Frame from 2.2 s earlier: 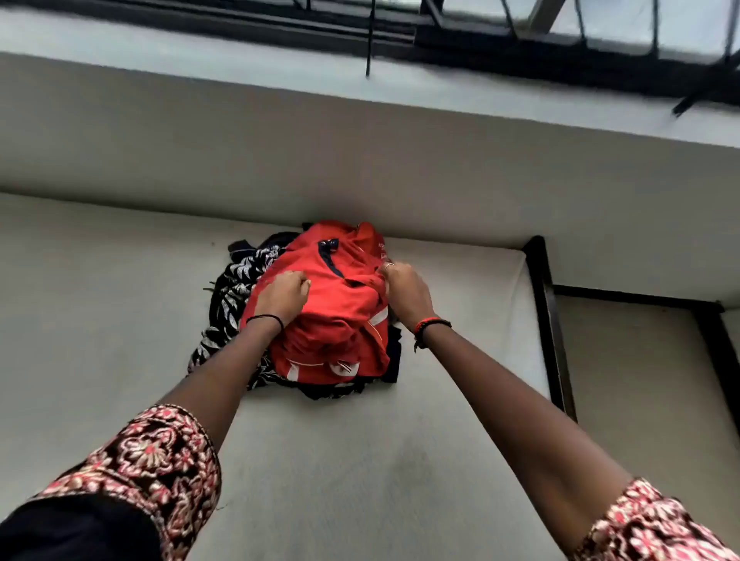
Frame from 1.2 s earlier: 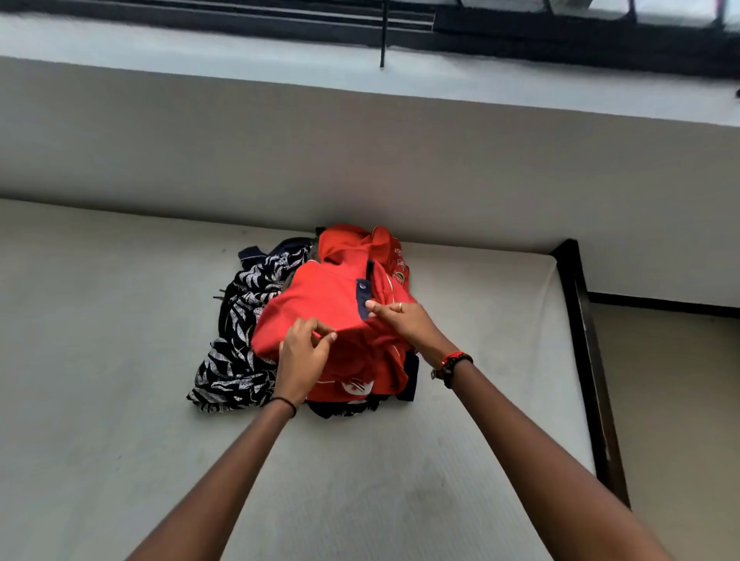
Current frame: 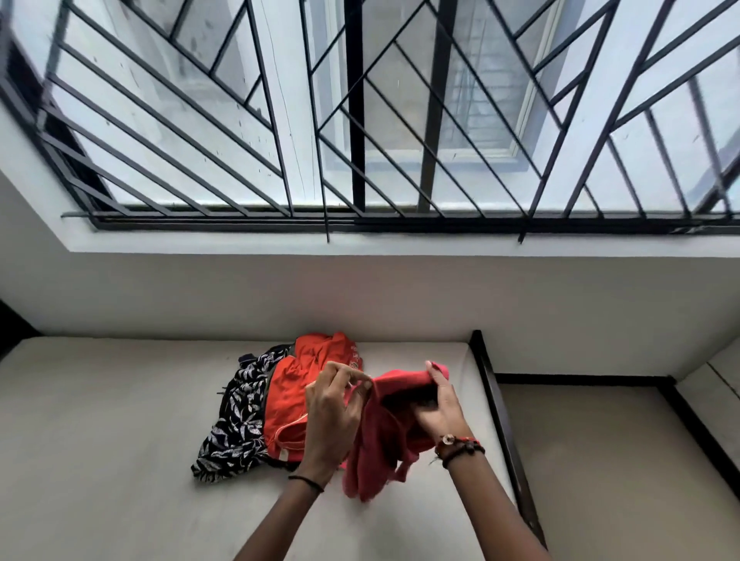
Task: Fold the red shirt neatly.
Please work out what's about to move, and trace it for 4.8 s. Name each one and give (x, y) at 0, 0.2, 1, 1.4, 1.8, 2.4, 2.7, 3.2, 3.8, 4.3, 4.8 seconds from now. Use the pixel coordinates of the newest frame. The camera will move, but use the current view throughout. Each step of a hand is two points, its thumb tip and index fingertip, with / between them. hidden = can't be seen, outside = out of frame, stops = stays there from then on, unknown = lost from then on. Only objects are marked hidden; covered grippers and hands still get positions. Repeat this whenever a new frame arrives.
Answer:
red collared long-sleeve shirt: (384, 426) (408, 419) (409, 378) (414, 367) (421, 361) (395, 342) (406, 339) (436, 341) (420, 326) (438, 329) (460, 348)
left hand: (366, 388)/(370, 385) (362, 371)/(366, 367) (435, 231)/(429, 225) (447, 203)/(434, 208) (460, 174)/(447, 179) (417, 172)/(412, 166) (401, 187)/(397, 185) (407, 182)/(406, 186) (401, 168)/(399, 173) (425, 173)/(423, 178) (470, 186)/(471, 186)
right hand: (419, 363)/(413, 373) (434, 328)/(440, 333) (451, 200)/(444, 195) (453, 167)/(450, 158) (459, 139)/(445, 150) (477, 294)/(468, 288) (481, 249)/(475, 243) (487, 212)/(477, 209) (525, 241)/(536, 246) (510, 197)/(497, 191) (489, 172)/(478, 158)

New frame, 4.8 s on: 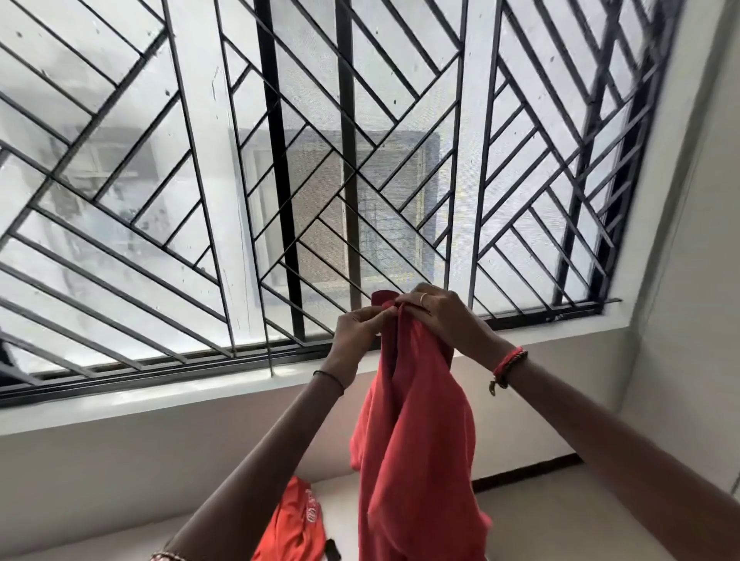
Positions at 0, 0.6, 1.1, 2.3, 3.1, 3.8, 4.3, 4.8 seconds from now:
red collared long-sleeve shirt: (416, 440) (386, 437) (381, 440) (384, 448) (377, 453) (409, 457) (390, 476) (385, 480)
left hand: (395, 316)/(396, 315) (402, 313)/(390, 312) (381, 315)/(378, 317) (378, 330)/(381, 335) (379, 334)/(381, 331) (385, 370)/(388, 364) (393, 371)/(397, 370) (385, 365)/(390, 367)
right hand: (405, 306)/(396, 297) (399, 312)/(392, 306) (387, 322)/(381, 318) (382, 320)/(381, 325) (393, 355)/(386, 342) (395, 347)/(385, 337) (389, 363)/(406, 366) (383, 375)/(389, 366)

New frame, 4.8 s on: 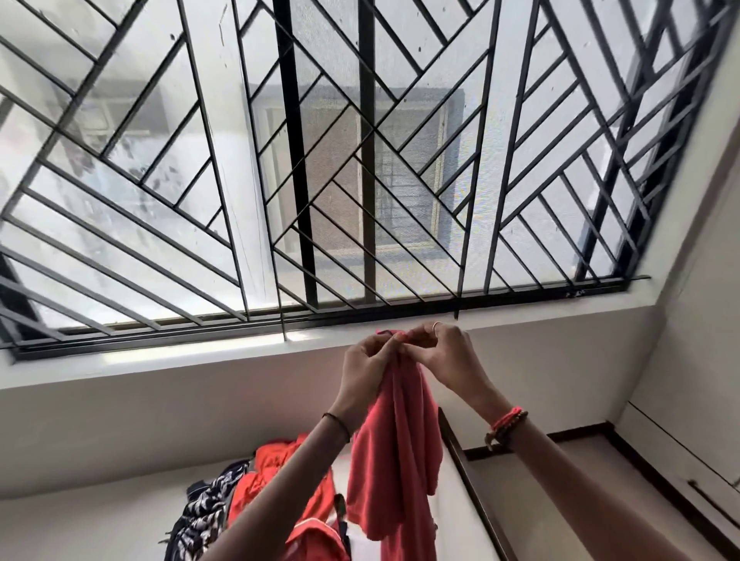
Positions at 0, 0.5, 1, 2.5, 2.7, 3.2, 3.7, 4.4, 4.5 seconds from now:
red collared long-sleeve shirt: (397, 451) (409, 463) (401, 460) (393, 464) (394, 457) (402, 456) (406, 452) (411, 446) (410, 445)
left hand: (401, 337)/(406, 339) (407, 347)/(411, 341) (405, 345)/(410, 346) (407, 349)/(398, 357) (400, 351)/(403, 350) (409, 346)/(411, 335) (418, 335)/(416, 330) (425, 329)/(427, 327) (427, 329)/(428, 326)
right hand: (398, 346)/(404, 338) (409, 340)/(416, 333) (413, 342)/(415, 346) (403, 350)/(406, 348) (404, 348)/(408, 349) (404, 344)/(412, 345) (415, 342)/(421, 337) (431, 337)/(432, 332) (432, 336)/(432, 331)

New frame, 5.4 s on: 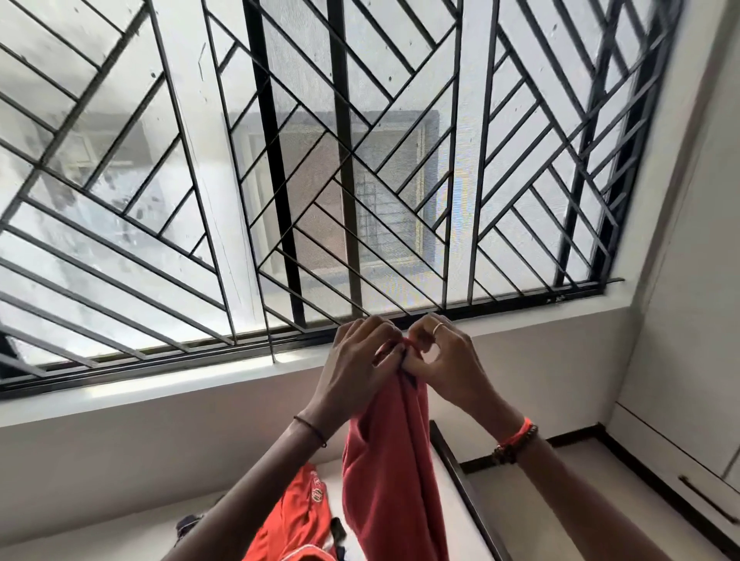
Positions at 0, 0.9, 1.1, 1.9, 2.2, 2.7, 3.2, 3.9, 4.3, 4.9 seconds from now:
red collared long-sleeve shirt: (391, 463) (404, 455) (396, 451) (397, 469) (396, 477) (379, 496) (401, 494) (401, 493) (394, 491) (365, 478)
left hand: (403, 346)/(403, 343) (397, 346)/(383, 323) (389, 350)/(370, 332) (382, 367)/(389, 351) (379, 369)/(384, 359) (394, 402)/(389, 383) (384, 391)/(380, 377) (365, 430)/(376, 444) (337, 381)/(337, 382) (379, 355)/(385, 347)
right hand: (407, 348)/(412, 346) (408, 343)/(407, 336) (399, 366)/(396, 356) (368, 388)/(381, 370) (377, 400)/(388, 388) (400, 376)/(399, 381) (403, 408)/(397, 395) (427, 402)/(419, 386) (427, 428)/(424, 413) (399, 408)/(396, 369)

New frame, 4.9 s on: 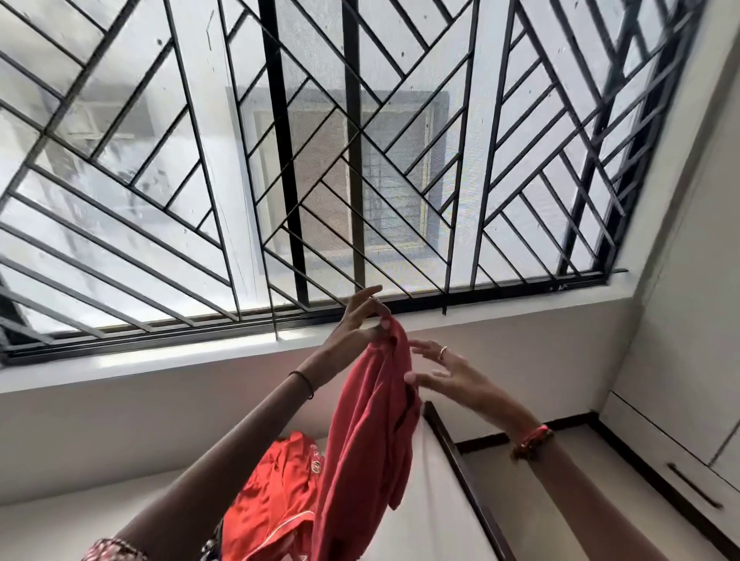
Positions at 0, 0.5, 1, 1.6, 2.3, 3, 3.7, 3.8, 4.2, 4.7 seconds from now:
red collared long-sleeve shirt: (368, 445) (397, 469) (389, 468) (374, 444) (362, 421) (380, 399) (378, 427) (380, 426) (377, 433) (404, 430)
left hand: (384, 330)/(390, 322) (387, 356)/(389, 353) (382, 389)/(382, 388) (401, 336)/(384, 349) (346, 313)/(354, 310) (341, 303)/(346, 313) (372, 333)/(360, 333) (377, 336)/(367, 335) (375, 347)/(383, 342) (404, 336)/(390, 326)
right hand: (403, 381)/(401, 344) (380, 375)/(374, 370) (406, 354)/(405, 350) (400, 341)/(391, 339) (409, 401)/(409, 389) (411, 313)/(415, 308) (384, 331)/(401, 326) (382, 326)/(396, 327) (376, 309)/(385, 321) (397, 313)/(401, 317)

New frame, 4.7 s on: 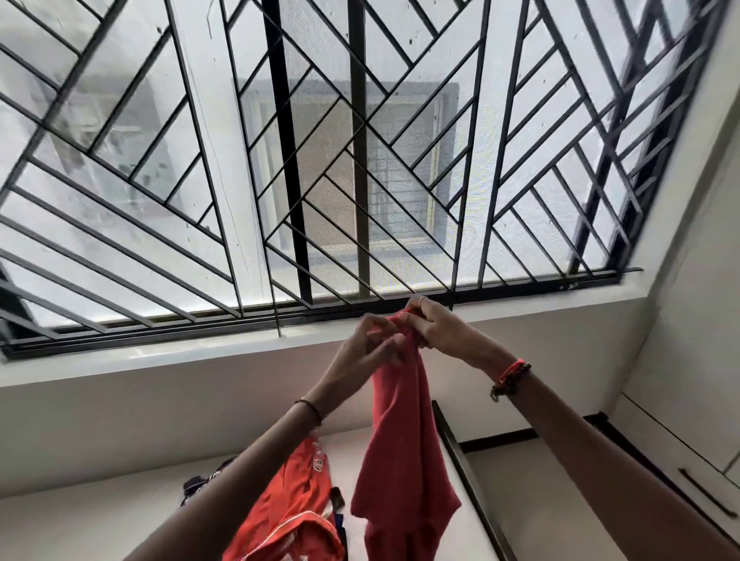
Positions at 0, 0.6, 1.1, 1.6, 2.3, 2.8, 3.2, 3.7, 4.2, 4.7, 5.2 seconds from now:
red collared long-sleeve shirt: (405, 442) (406, 425) (408, 409) (411, 406) (406, 399) (382, 409) (373, 394) (374, 368) (364, 354) (370, 349) (367, 396)
left hand: (407, 342)/(392, 330) (415, 315)/(393, 310) (415, 287)/(419, 282) (401, 281)/(417, 272) (382, 271)/(393, 253) (385, 279)/(397, 263) (366, 264)/(378, 256) (354, 230)/(356, 226) (370, 195)/(369, 194) (344, 195)/(342, 192) (325, 279)/(331, 272)
right hand: (399, 316)/(404, 321) (432, 294)/(425, 296) (422, 326)/(424, 309) (410, 329)/(419, 317) (434, 330)/(429, 326) (389, 335)/(401, 320) (423, 353)/(417, 351) (462, 364)/(466, 366) (409, 401)/(405, 401) (424, 383)/(420, 385) (496, 379)/(489, 372)

